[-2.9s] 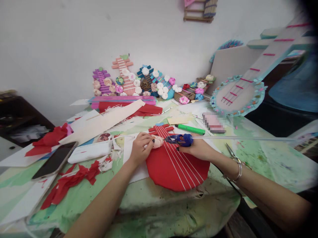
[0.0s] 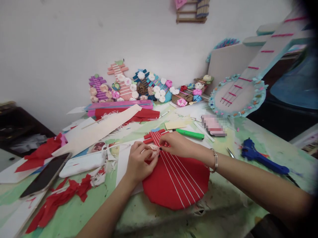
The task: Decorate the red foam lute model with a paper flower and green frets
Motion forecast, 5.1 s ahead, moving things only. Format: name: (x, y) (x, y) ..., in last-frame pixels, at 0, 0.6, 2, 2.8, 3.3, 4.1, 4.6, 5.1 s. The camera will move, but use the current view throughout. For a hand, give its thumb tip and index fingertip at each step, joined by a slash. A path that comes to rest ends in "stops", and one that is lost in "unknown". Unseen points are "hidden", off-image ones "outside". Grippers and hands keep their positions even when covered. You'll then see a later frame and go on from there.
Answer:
left hand: (156, 154)/(154, 159) (156, 152)/(154, 156) (155, 151)/(155, 154) (155, 151)/(154, 154) (155, 151)/(155, 154) (155, 152)/(155, 154) (155, 151)/(155, 154) (142, 149)/(144, 150)
right hand: (163, 146)/(164, 149) (161, 145)/(163, 149) (160, 145)/(162, 147) (161, 145)/(159, 144) (160, 147)/(158, 144) (161, 147)/(157, 142) (162, 145)/(158, 143) (180, 141)/(175, 139)

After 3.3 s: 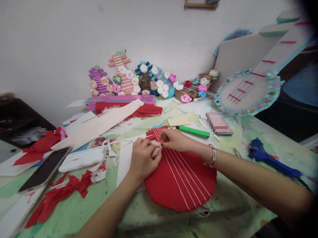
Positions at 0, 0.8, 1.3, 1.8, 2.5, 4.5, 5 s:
red foam lute model: (179, 171) (179, 171) (179, 171) (179, 171) (178, 154) (172, 142) (175, 142)
peach paper flower: (157, 149) (156, 148) (157, 148) (154, 149) (153, 135) (155, 147) (159, 148)
left hand: (159, 149)/(158, 152) (158, 149)/(158, 152) (159, 149)/(158, 151) (145, 147)/(147, 147) (141, 144)/(145, 140) (149, 152)/(155, 146) (154, 153)/(162, 144)
right hand: (163, 144)/(161, 141) (164, 144)/(160, 139) (165, 143)/(161, 140) (185, 139)/(180, 136) (201, 142)/(198, 134) (271, 167)/(274, 158) (265, 162)/(265, 157)

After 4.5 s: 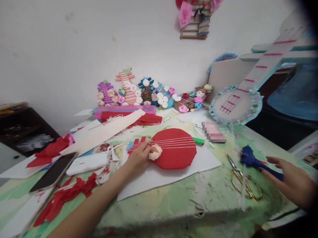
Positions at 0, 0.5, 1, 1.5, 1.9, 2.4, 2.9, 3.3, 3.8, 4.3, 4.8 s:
red foam lute model: (170, 147) (172, 147) (171, 147) (172, 145) (173, 142) (177, 138) (178, 136) (178, 137) (178, 137) (178, 138) (178, 140)
peach paper flower: (155, 152) (158, 153) (157, 152) (158, 150) (160, 142) (166, 140) (168, 138) (169, 138) (168, 139) (168, 142) (168, 147)
blue hot glue gun: (252, 160) (252, 160) (242, 159) (227, 157) (210, 155) (186, 149) (178, 150) (179, 151) (184, 152) (190, 151) (191, 151)
left hand: (150, 156)/(155, 151) (154, 158)/(161, 149) (154, 158)/(155, 152) (155, 155)/(159, 149) (159, 153)/(160, 142) (165, 150)/(166, 140) (170, 150)/(168, 140) (170, 150)/(168, 141) (171, 150)/(169, 141) (169, 151)/(172, 140) (166, 154)/(169, 148)
right hand: (261, 172)/(263, 163) (255, 167)/(256, 163) unknown

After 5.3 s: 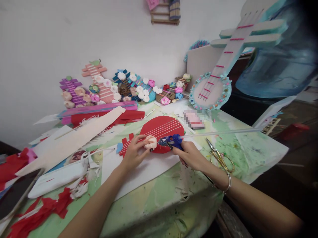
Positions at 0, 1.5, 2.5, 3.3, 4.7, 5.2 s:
peach paper flower: (151, 142) (152, 143) (146, 132) (146, 133) stops
blue hot glue gun: (173, 141) (228, 135) (230, 138) stops
left hand: (150, 149)/(151, 144) (143, 147)/(151, 141) (142, 139)/(146, 135) (143, 140)/(147, 135) stops
right hand: (174, 148)/(178, 156) (223, 136)/(226, 132) (157, 142)/(146, 131) (158, 142)/(147, 133) (157, 125)/(156, 129) (158, 140)/(145, 132)

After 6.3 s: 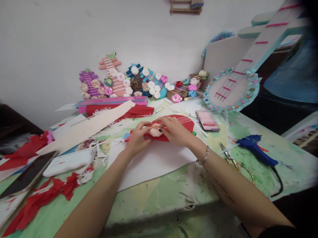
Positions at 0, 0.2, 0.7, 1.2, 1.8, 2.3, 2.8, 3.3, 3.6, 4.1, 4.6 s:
red foam lute model: (172, 126) (172, 126) (172, 126) (166, 125) (162, 127) stops
peach paper flower: (156, 130) (156, 131) (155, 131) (154, 125) (149, 126) (148, 128) stops
left hand: (151, 136)/(156, 131) (151, 136)/(158, 130) (151, 136)/(157, 131) (148, 133)/(151, 129) (149, 135)/(149, 122) (146, 136)/(147, 130) (146, 137)/(149, 131) (147, 137)/(149, 133) (146, 137)/(150, 130) stops
right hand: (164, 128)/(155, 123) (164, 129)/(155, 124) (163, 129)/(155, 125) (172, 132)/(163, 117) (170, 131)/(158, 121) (169, 134)/(156, 125) (167, 135)/(155, 126) stops

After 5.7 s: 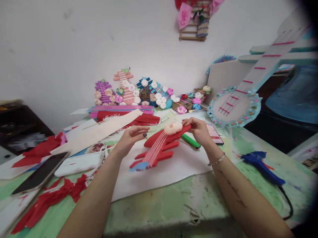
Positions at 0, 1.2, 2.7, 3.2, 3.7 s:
red foam lute model: (163, 139) (153, 156) (152, 159) stops
peach paper flower: (173, 128) (167, 144) (167, 153) (166, 155) (164, 153)
left hand: (146, 135)/(149, 129) (158, 152)/(167, 148) (156, 147)/(163, 146) (165, 154)/(168, 149) (162, 147)/(164, 147)
right hand: (184, 130)/(187, 127) (172, 142)/(172, 139) (172, 137)/(172, 130) (169, 141)/(171, 130) (168, 140)/(170, 129)

